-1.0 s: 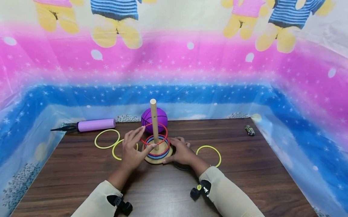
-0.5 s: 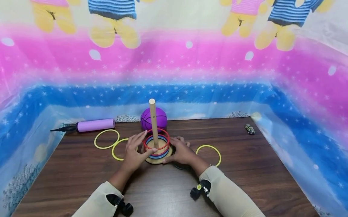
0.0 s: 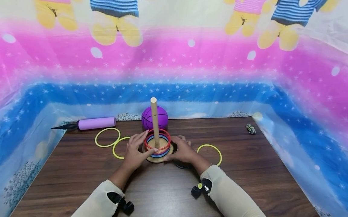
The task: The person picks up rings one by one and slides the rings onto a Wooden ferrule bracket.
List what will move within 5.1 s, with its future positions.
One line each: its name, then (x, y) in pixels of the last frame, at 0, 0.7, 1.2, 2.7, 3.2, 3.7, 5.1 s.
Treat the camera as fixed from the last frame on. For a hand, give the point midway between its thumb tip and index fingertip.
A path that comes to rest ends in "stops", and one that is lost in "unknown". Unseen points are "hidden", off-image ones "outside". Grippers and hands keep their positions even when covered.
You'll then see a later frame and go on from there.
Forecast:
left hand: (150, 139) (151, 140) (151, 141) (152, 142) (144, 143) (133, 144) (128, 146)

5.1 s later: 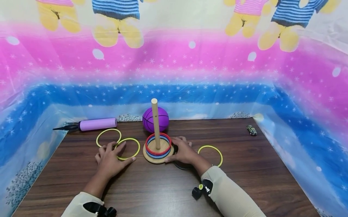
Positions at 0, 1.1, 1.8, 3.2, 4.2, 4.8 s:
yellow plastic ring: (127, 149) (127, 148) (126, 139) (131, 102) (153, 119) (157, 134)
left hand: (129, 147) (128, 147) (127, 139) (131, 106) (150, 123) (154, 138)

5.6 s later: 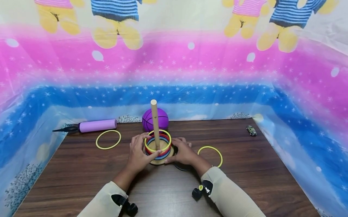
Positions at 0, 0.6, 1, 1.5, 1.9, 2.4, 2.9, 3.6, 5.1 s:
left hand: (153, 143) (154, 144) (154, 144) (154, 144) (154, 144) (141, 138) (128, 136) (116, 135) (115, 137)

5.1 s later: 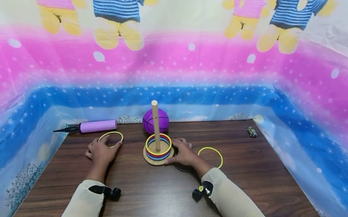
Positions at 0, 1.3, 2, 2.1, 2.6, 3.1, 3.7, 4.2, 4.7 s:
pale yellow plastic ring: (110, 140) (122, 119) (132, 103) (136, 102) (147, 110) (154, 126) (157, 138) (159, 141) (159, 142)
left hand: (115, 138) (125, 119) (135, 103) (138, 103) (146, 109) (150, 124) (155, 136) (157, 139) (157, 140)

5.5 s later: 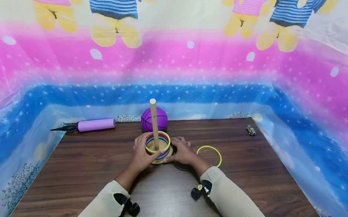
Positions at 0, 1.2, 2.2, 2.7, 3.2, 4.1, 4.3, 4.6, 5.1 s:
yellow plastic ring: (209, 157) (209, 157) (209, 157) (209, 157) (209, 157) (208, 146) (204, 139) (199, 132) (188, 126)
left hand: (156, 140) (146, 145) (148, 148) stops
right hand: (162, 148) (163, 146) (189, 149) (199, 152) (204, 155) (202, 144) (199, 138) (193, 132) (183, 125)

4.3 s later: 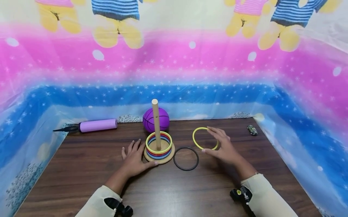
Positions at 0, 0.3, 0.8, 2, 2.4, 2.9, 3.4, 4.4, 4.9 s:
yellow plastic ring: (206, 139) (201, 133) (190, 126) (160, 118) (159, 134) (158, 141) stops
right hand: (200, 139) (195, 132) (185, 125) (157, 117) (156, 132) (154, 138) (154, 139) (157, 139) (169, 144)

